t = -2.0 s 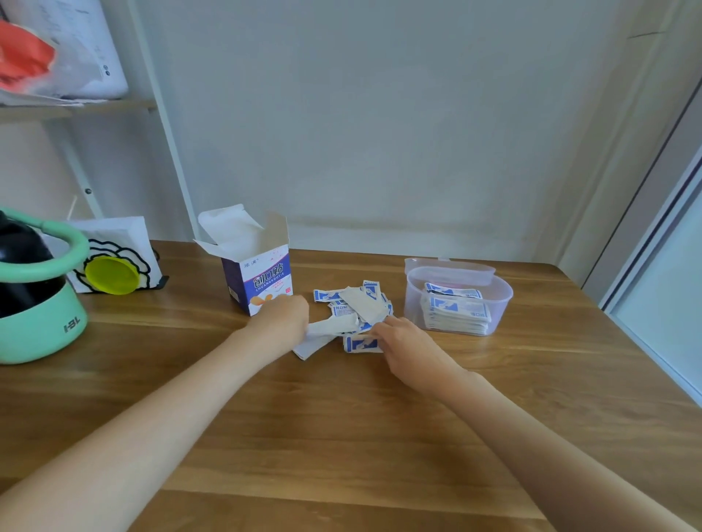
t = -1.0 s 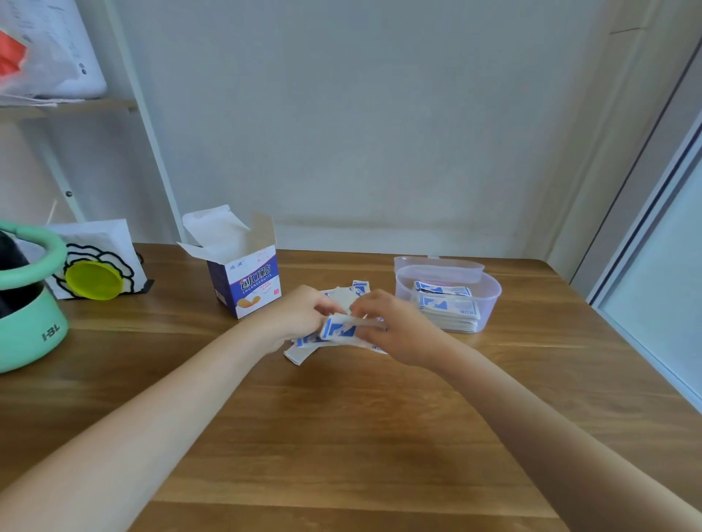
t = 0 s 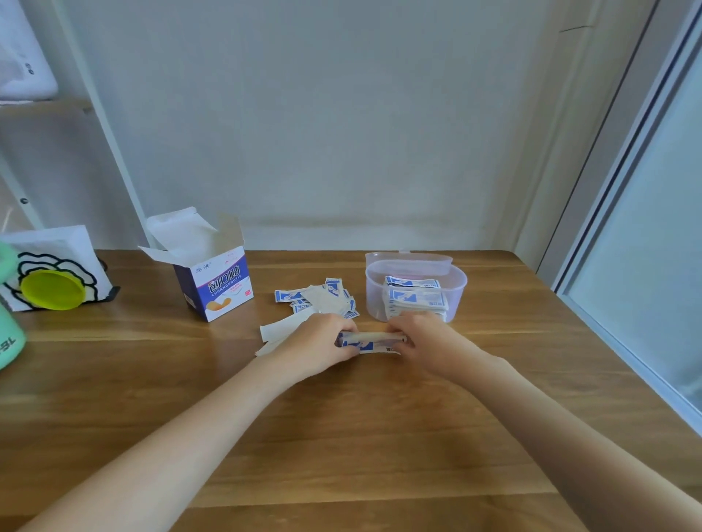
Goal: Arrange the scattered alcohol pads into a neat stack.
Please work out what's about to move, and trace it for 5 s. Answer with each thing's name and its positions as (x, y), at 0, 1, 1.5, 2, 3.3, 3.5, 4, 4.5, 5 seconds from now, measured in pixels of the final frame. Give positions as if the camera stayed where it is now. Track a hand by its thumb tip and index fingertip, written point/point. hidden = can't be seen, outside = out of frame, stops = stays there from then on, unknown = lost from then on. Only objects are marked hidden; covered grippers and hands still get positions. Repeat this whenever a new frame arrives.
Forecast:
bunch of blue-and-white packets: (371, 342) (370, 341) (404, 253) (416, 284) hidden hidden hidden hidden hidden
bunch of blue-and-white packets: hidden hidden hidden hidden (303, 324) (299, 319) (319, 315) (329, 320) (320, 310)
left hand: (361, 344)/(363, 343) (346, 333)/(356, 326) (371, 242)/(371, 236) (388, 269)/(388, 272) (290, 328)/(279, 340) (276, 320)/(267, 337) (320, 320)/(324, 319) (319, 329)/(324, 325) (312, 317)/(311, 314)
right hand: (389, 339)/(383, 337) (403, 340)/(380, 331) (438, 246)/(425, 240) (456, 280)/(444, 274) (327, 315)/(322, 313) (338, 309)/(334, 289) (332, 307)/(346, 306) (349, 319)/(346, 313) (348, 333)/(347, 331)

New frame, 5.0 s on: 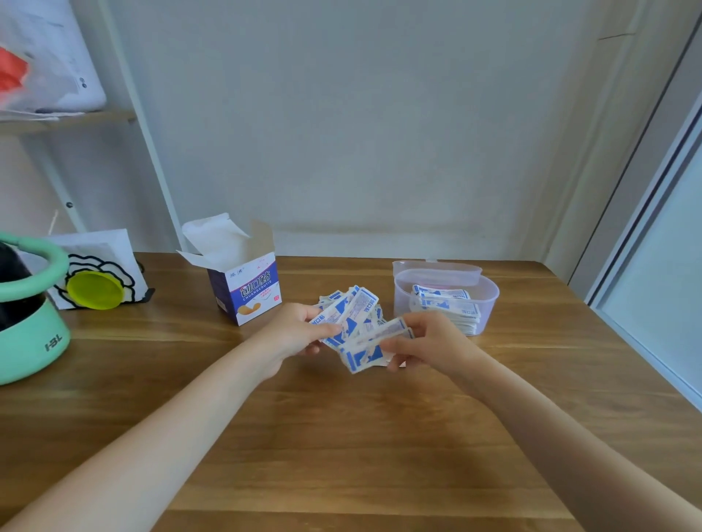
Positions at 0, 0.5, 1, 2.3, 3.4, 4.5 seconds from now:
bunch of blue-and-white packets: (351, 318) (360, 319) (350, 320) (381, 360) (403, 311) (443, 290)
left hand: (343, 325)/(341, 321) (348, 315)/(353, 332) (343, 327)/(342, 333) (372, 368)/(366, 345) (376, 300)/(378, 294) (428, 276)/(414, 274)
right hand: (381, 342)/(379, 340) (395, 323)/(389, 330) (390, 342)/(392, 348) (401, 353)/(391, 335) (436, 309)/(424, 304) (479, 273)/(484, 281)

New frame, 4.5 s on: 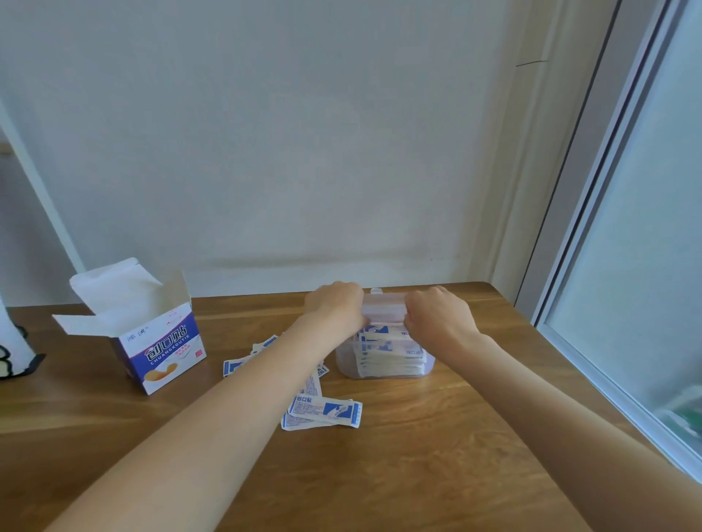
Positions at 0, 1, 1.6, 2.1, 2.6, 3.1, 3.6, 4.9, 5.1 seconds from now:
bunch of blue-and-white packets: hidden (288, 389) (307, 380) (329, 390) (314, 400) (296, 408) (286, 387) (323, 399) (326, 401)
left hand: (369, 314)/(354, 312) (291, 397)/(289, 390) (274, 383)/(275, 394) (308, 379)/(285, 366) (280, 381)/(287, 380) (254, 369)/(256, 346) (270, 402)/(254, 400) (302, 410)/(297, 390) (309, 418)/(313, 398)
right hand: (420, 308)/(424, 320) (294, 365)/(286, 383) (304, 355)/(311, 338) (336, 383)/(332, 395) (306, 386)/(309, 381) (311, 397)/(304, 388) (306, 378)/(304, 371) (343, 408)/(346, 381) (347, 403)/(344, 378)

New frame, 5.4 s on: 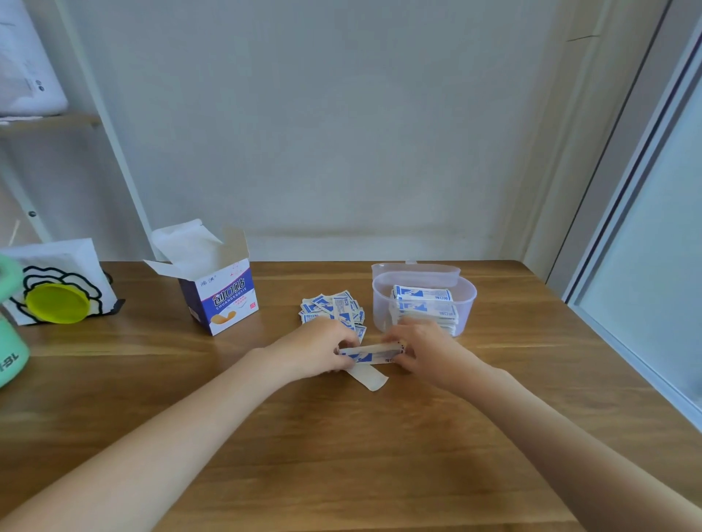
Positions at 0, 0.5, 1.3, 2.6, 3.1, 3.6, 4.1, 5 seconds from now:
bunch of blue-and-white packets: (371, 353) (372, 348) (426, 296) hidden hidden hidden hidden hidden
bunch of blue-and-white packets: hidden hidden hidden (370, 337) (386, 357) (361, 383) (370, 385) (369, 381)
left hand: (356, 357)/(358, 357) (346, 339)/(357, 331) (403, 280)/(400, 282) (338, 356)/(354, 344) (351, 374)/(359, 347) (316, 334)/(349, 319) (334, 324)/(356, 315) (309, 333)/(347, 317)
right hand: (390, 348)/(376, 334) (399, 342)/(382, 337) (467, 289)/(451, 291) (380, 325)/(376, 331) (383, 346)/(373, 328) (371, 367)/(324, 359) (376, 374)/(359, 366) (378, 380)/(356, 362)

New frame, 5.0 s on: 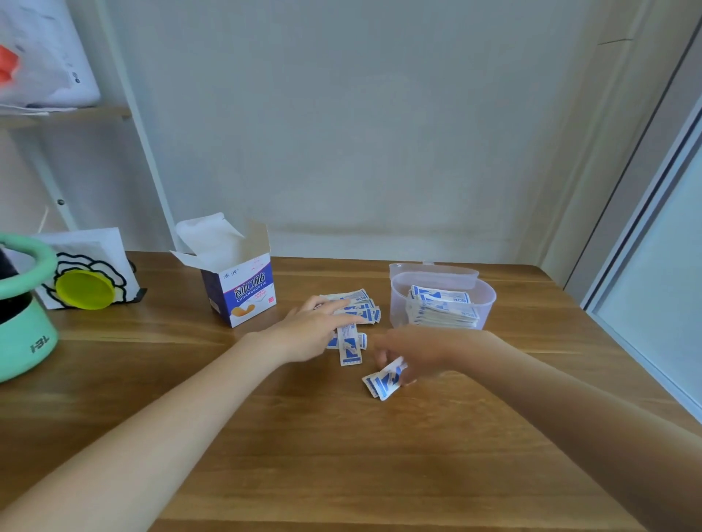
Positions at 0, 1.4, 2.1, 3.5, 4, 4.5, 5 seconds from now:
bunch of blue-and-white packets: (386, 380) (387, 380) (389, 333) (335, 333) (352, 346) (355, 353) (446, 277)
left hand: (327, 330)/(364, 315) (348, 356)/(341, 347) (352, 329)/(342, 329) (330, 325)/(331, 322) (339, 341)/(344, 331) (335, 338)/(350, 327) (419, 259)/(417, 258)
right hand: (395, 379)/(373, 361) (401, 383)/(389, 369) (396, 333)/(396, 340) (356, 333)/(350, 321) (376, 339)/(365, 333) (378, 348)/(361, 337) (473, 274)/(471, 266)

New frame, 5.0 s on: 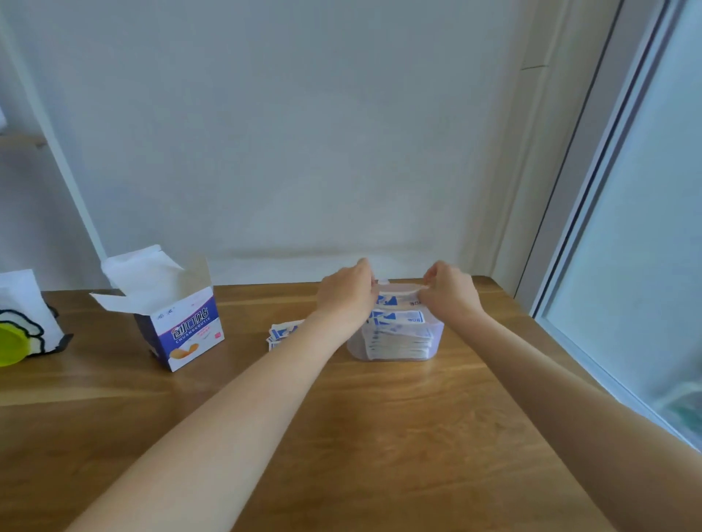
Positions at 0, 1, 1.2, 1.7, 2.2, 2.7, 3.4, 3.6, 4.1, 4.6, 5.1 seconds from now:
bunch of blue-and-white packets: (397, 298) (397, 328) stops
bunch of blue-and-white packets: hidden hidden hidden (297, 366) (311, 336) (298, 355) (327, 355) (317, 332) (325, 372) (317, 346) (332, 375)
left hand: (371, 281)/(368, 280) (366, 266)/(357, 289) (297, 295)/(304, 304) (284, 368)/(285, 348) (287, 380)/(287, 364) (287, 363)/(289, 358) (289, 339)/(289, 340) (298, 351)/(299, 346) (293, 380)/(288, 372) (313, 362)/(309, 358) (294, 390)/(292, 369)
right hand: (424, 293)/(423, 283) (417, 282)/(417, 289) (323, 301)/(317, 307) (301, 370)/(292, 348) (326, 312)/(321, 314) (290, 347)/(286, 345) (315, 326)/(315, 329) (320, 322)/(322, 318) (340, 367)/(327, 357) (314, 341)/(309, 343) (346, 375)/(325, 351)

